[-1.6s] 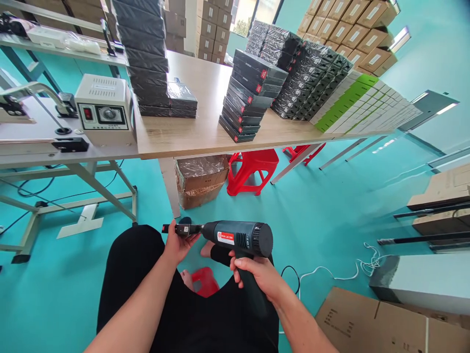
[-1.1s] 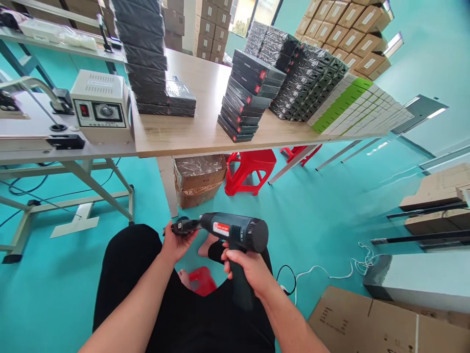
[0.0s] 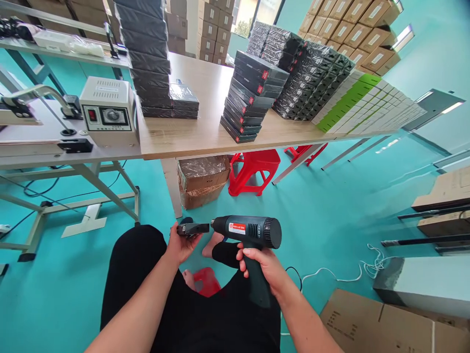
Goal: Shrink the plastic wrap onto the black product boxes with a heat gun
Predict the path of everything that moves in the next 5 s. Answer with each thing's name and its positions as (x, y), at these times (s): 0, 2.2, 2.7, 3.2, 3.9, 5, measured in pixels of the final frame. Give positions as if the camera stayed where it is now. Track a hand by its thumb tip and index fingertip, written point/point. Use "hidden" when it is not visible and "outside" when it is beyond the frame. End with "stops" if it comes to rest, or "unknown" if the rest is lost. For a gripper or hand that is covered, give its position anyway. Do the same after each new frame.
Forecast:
dark teal heat gun: (248, 231) (260, 247) (258, 240) (245, 270) (253, 281) (265, 249)
black plastic-wrapped product box: (192, 229) (199, 248) (199, 253) (197, 247) (196, 242) (203, 240)
left hand: (180, 223)/(190, 223) (191, 238)/(194, 232) (196, 242)/(195, 240) (192, 238)/(192, 236) (189, 236)/(190, 234) (196, 242)/(199, 233)
right hand: (247, 250)/(242, 247) (263, 271)/(252, 265) (261, 259)/(252, 255) (255, 297)/(246, 292) (261, 306)/(249, 298) (267, 269)/(258, 264)

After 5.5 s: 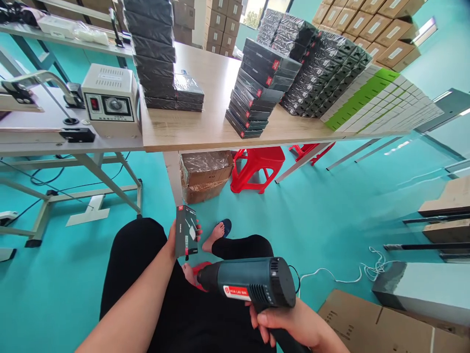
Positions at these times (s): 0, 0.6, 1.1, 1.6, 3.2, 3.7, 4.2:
dark teal heat gun: (248, 282) (278, 250) (275, 243) (262, 249) (265, 241) (266, 240) (248, 237)
black plastic-wrapped product box: (187, 230) (210, 227) (212, 230) (212, 233) (210, 233) (204, 233) hidden
left hand: (184, 216)/(197, 221) (202, 235)/(205, 225) (202, 238)/(209, 228) (202, 240)/(210, 231) (196, 238)/(205, 225) (195, 236)/(199, 228) unknown
right hand: (260, 317)/(248, 307) (282, 268)/(271, 263) (278, 261)/(268, 257) (265, 268)/(256, 264) (262, 263)/(254, 259) (266, 262)/(258, 256) (250, 263)/(241, 257)

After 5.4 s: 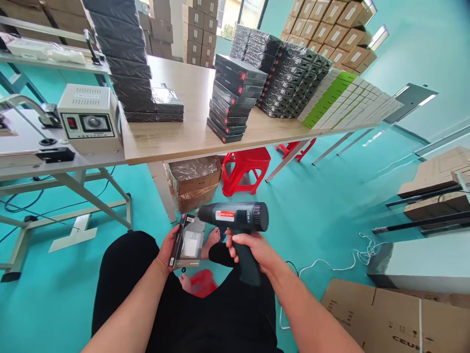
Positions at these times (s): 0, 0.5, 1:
dark teal heat gun: (234, 219) (238, 233) (221, 244)
black plastic-wrapped product box: (189, 242) (190, 241) (173, 234)
left hand: (183, 227)/(196, 228) (183, 227)/(194, 227) (172, 227)/(180, 230)
right hand: (237, 237)/(230, 234) (242, 254)/(237, 251) (226, 268)/(218, 262)

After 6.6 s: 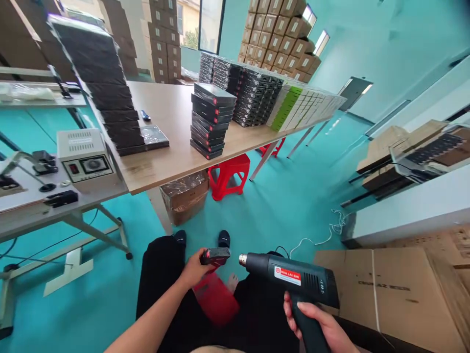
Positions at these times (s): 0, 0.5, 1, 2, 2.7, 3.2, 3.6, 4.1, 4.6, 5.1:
dark teal heat gun: (292, 278) (264, 257) (272, 264) (281, 267) (273, 268) (251, 278) (243, 243) (250, 246) (241, 245) (253, 254)
black plastic-wrapped product box: (216, 256) (213, 260) (215, 263) hidden (206, 257) (205, 256) (204, 255) stops
right hand: (298, 300)/(285, 296) (267, 278)/(260, 277) (275, 283)/(268, 283) (293, 289)/(279, 288) (283, 291)/(270, 290) (261, 304)/(252, 302) (244, 260)/(241, 261) (253, 266)/(247, 265) (244, 267)/(239, 265) (257, 275)/(250, 273)

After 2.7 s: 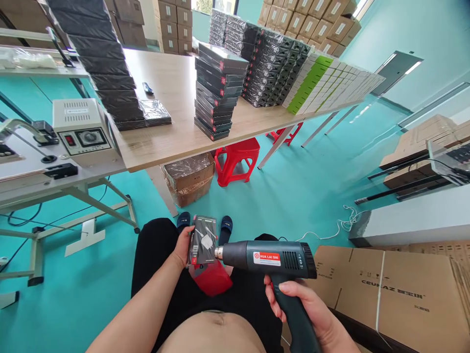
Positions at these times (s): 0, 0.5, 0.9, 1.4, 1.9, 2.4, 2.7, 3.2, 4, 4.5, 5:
dark teal heat gun: (270, 260) (246, 267) (241, 232) (248, 235) (238, 233) (250, 244) (237, 235) (238, 260) (238, 226) (234, 251) (253, 227)
right hand: (279, 284)/(265, 282) (253, 294)/(245, 290) (241, 249)/(237, 249) (249, 255)/(243, 253) (240, 256)/(235, 253) (253, 266)/(245, 262) (245, 258)/(238, 254) (251, 284)/(243, 280) (243, 249)/(236, 244) (243, 275)/(236, 271) (254, 249)/(248, 246)

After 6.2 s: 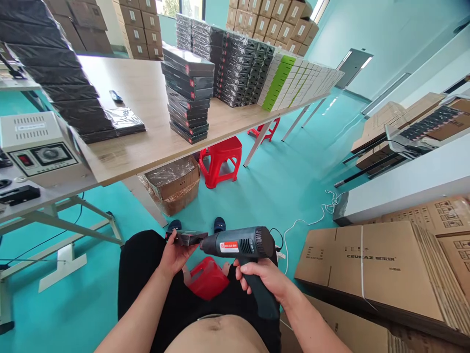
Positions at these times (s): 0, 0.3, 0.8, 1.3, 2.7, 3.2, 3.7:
dark teal heat gun: (239, 245) (228, 247) (246, 237) (236, 245) (250, 250) (239, 255) (244, 238)
left hand: (179, 230)/(187, 231) (182, 231)/(186, 232) (178, 231)/(187, 230) (179, 231)/(186, 231) (181, 243)/(182, 235) (182, 244)/(184, 240) unknown
right hand: (241, 266)/(234, 263) (232, 271)/(225, 268) (246, 258)/(239, 256) (238, 267)/(231, 264) (256, 273)/(247, 270) (246, 277)/(237, 273) (246, 258)/(238, 255)

